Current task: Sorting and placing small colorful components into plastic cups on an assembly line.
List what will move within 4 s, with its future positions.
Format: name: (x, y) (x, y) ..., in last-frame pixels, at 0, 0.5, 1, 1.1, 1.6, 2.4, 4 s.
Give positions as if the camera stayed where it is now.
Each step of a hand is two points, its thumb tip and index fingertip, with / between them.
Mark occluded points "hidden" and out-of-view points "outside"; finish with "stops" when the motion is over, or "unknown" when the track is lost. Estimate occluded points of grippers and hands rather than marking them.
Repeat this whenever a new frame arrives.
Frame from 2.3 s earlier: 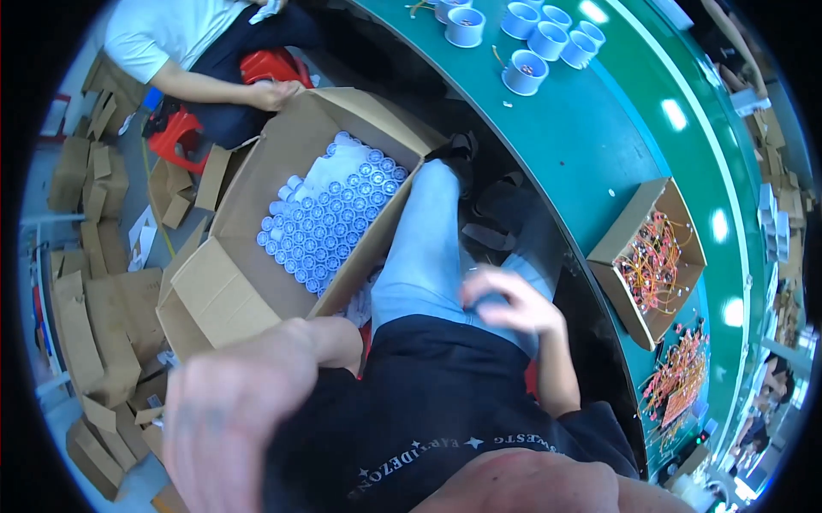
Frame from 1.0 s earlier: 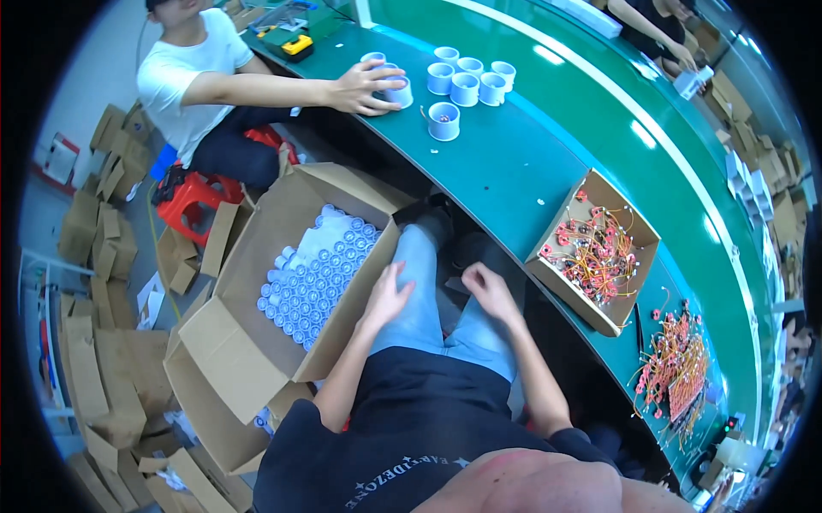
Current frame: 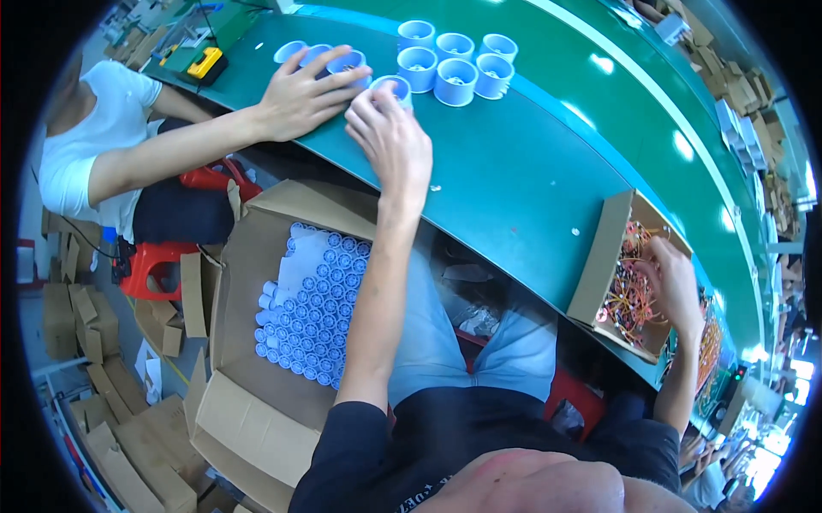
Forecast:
light blue plastic cup: (455, 82) (461, 79) (498, 107) (513, 121) (524, 170) (686, 190) (697, 198)
light blue plastic cup: (455, 49) (455, 49) (488, 80) (507, 94) (554, 132) stops
light blue plastic cup: (493, 76) (493, 76) (518, 110) (533, 126) (576, 169) stops
small red circuit board with orange wire: hidden hidden hidden hidden (702, 258) (718, 224) hidden
left hand: (410, 108)/(392, 90) (473, 81)/(444, 45) (523, 118)/(483, 78) (537, 137)/(499, 91) (539, 179)/(498, 144) (677, 206)/(679, 160) (695, 241)/(694, 199)
right hand: (643, 268)/(650, 258) (671, 256)/(683, 245) (699, 243)/(709, 235) (699, 245)/(709, 237) (730, 244)/(735, 235) (738, 186)/(737, 178) unknown

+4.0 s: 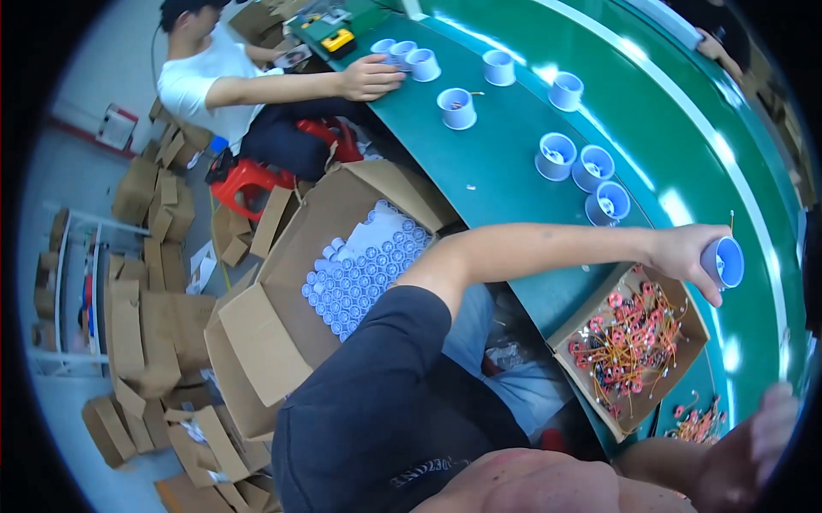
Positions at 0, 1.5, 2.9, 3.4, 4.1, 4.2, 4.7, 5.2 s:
light blue plastic cup: (722, 262) (719, 210) (724, 221) (752, 232) (746, 227) (744, 225) (734, 228) (699, 208)
small red circuit board with orange wire: hidden (738, 265) hidden hidden hidden hidden hidden (705, 212)
left hand: (710, 311)/(722, 267) (717, 199)/(728, 187) (720, 179)/(738, 197) (735, 198)/(741, 214) (731, 189)/(738, 199) (731, 189)/(738, 199) (715, 183)/(728, 200) (686, 171)/(709, 191)

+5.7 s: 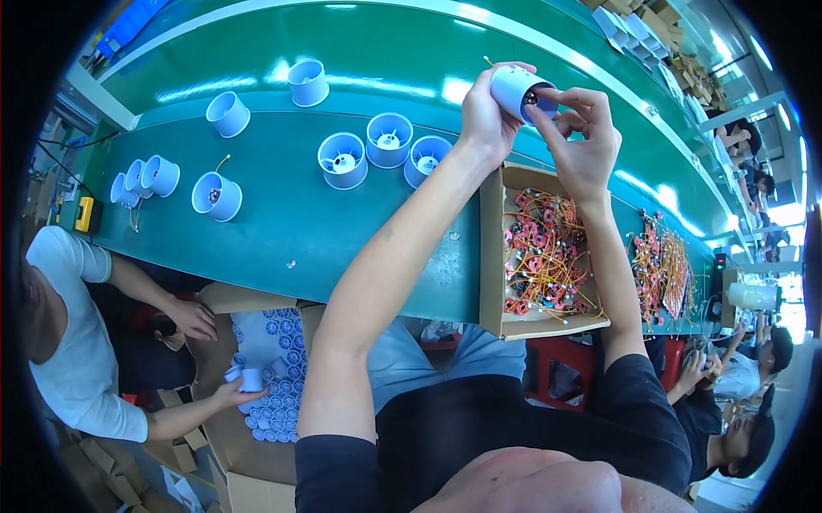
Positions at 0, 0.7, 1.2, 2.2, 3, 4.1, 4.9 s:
light blue plastic cup: (521, 94) (528, 96) (532, 95) (541, 106) (549, 107) (545, 119) (564, 137)
small red circuit board with orange wire: (530, 97) (533, 98) (549, 106) (574, 117) (571, 110) (565, 127) (570, 139)
left hand: (490, 65)/(530, 69) (492, 69)/(530, 68) (504, 63)/(546, 71) (513, 62)/(560, 83) (521, 62)/(565, 79) (529, 70)/(572, 96) (554, 80)/(596, 121)
right hand: (532, 108)/(557, 95) (552, 107)/(566, 99) (546, 115)/(552, 98) (583, 131)/(584, 115) (575, 126)/(580, 103) (572, 137)/(572, 120) (598, 157)/(613, 117)

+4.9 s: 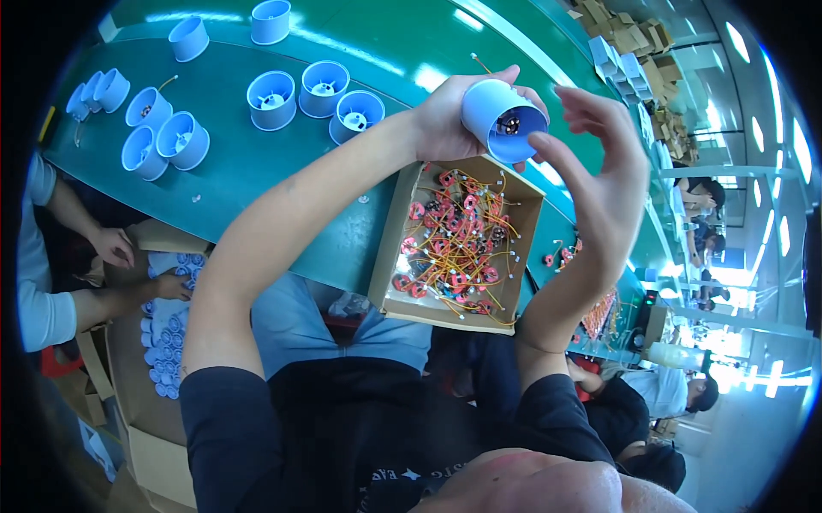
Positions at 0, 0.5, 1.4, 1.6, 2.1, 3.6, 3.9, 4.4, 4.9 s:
light blue plastic cup: (503, 121) (484, 112) (503, 91) (515, 96) (519, 92) (510, 93) (506, 86) (525, 132) (407, 235)
small red circuit board with orange wire: (509, 124) hidden hidden hidden (523, 94) hidden hidden (521, 131) (412, 227)
left hand: (508, 64)/(543, 111) (476, 52)/(515, 80) (506, 59)/(513, 88) (517, 68)/(514, 88) (519, 101)/(512, 67) (504, 99)/(510, 63) (488, 87)/(503, 52) (527, 134)/(539, 80) (397, 213)/(401, 190)
right hand: (532, 142)/(560, 106) (490, 132)/(512, 86) (492, 100)/(518, 68) (504, 100)/(527, 68) (520, 110)/(528, 69) (517, 112)/(537, 80) (511, 107)/(533, 78) (527, 129)/(548, 96) (435, 215)/(439, 167)

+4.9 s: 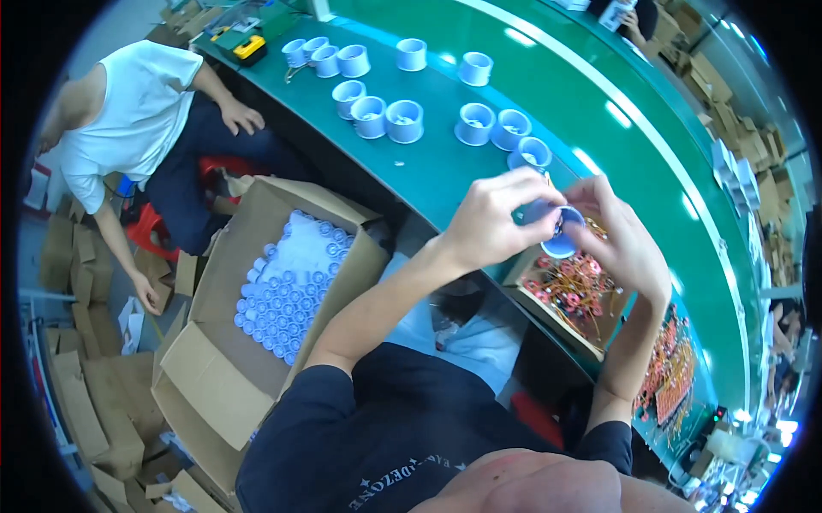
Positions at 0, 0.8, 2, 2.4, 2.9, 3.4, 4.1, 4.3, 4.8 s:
light blue plastic cup: (556, 230) (314, 66) stops
light blue plastic cup: (349, 97) (349, 97) (450, 128) (591, 131) (702, 183) (676, 162) (668, 156) (666, 151) (653, 152)
small red circuit board with orange wire: hidden hidden (649, 215) (644, 200) (665, 194) (679, 190) (665, 177) (671, 168) (647, 158)
left hand: (554, 211)/(561, 195) (310, 67)/(302, 72) (477, 137)/(438, 105) (573, 142)/(551, 97) (659, 126)/(676, 139) (629, 136)/(656, 142) (638, 127)/(652, 127) (634, 123)/(648, 126) (626, 114)/(650, 124)
right hand: (576, 224)/(585, 194) (614, 245)/(618, 219) (651, 189)/(636, 195) (631, 184)/(632, 180) (674, 183)/(674, 189) (670, 168)/(673, 166) (657, 180)/(666, 165) (667, 173)/(676, 158) (646, 164)/(652, 158)

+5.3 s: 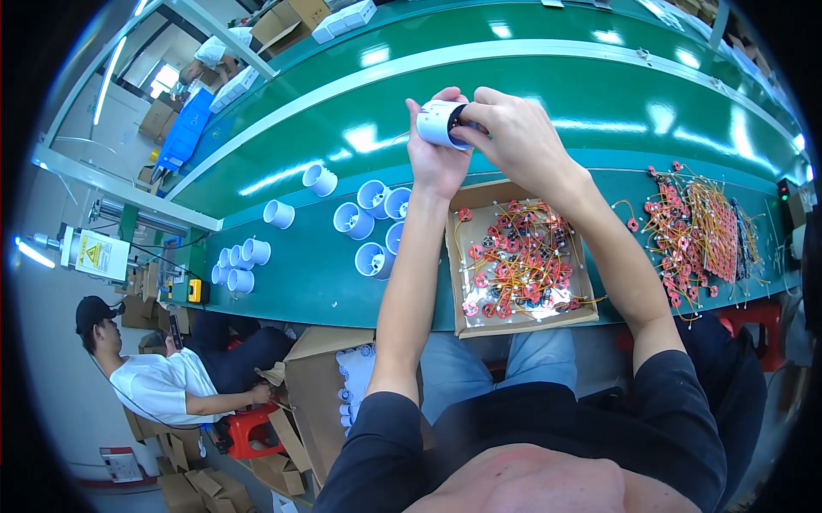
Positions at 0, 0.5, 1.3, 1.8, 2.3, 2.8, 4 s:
light blue plastic cup: (444, 124) (457, 127) (460, 131) (467, 141) (488, 101) (490, 100) (463, 121)
small red circuit board with orange wire: (459, 123) (459, 127) (460, 132) (472, 121) (483, 112) (493, 103) hidden
left hand: (408, 103)/(449, 88) (413, 102)/(461, 92) (421, 100)/(463, 104) (418, 99)/(482, 100) (494, 103)/(474, 87) (506, 108)/(476, 78) (464, 146)/(452, 83)
right hand: (461, 130)/(470, 120) (472, 137)/(473, 124) (468, 141)/(473, 132) (474, 149)/(470, 107) (496, 108)/(495, 78) (504, 117)/(498, 75) (486, 145)/(490, 94)

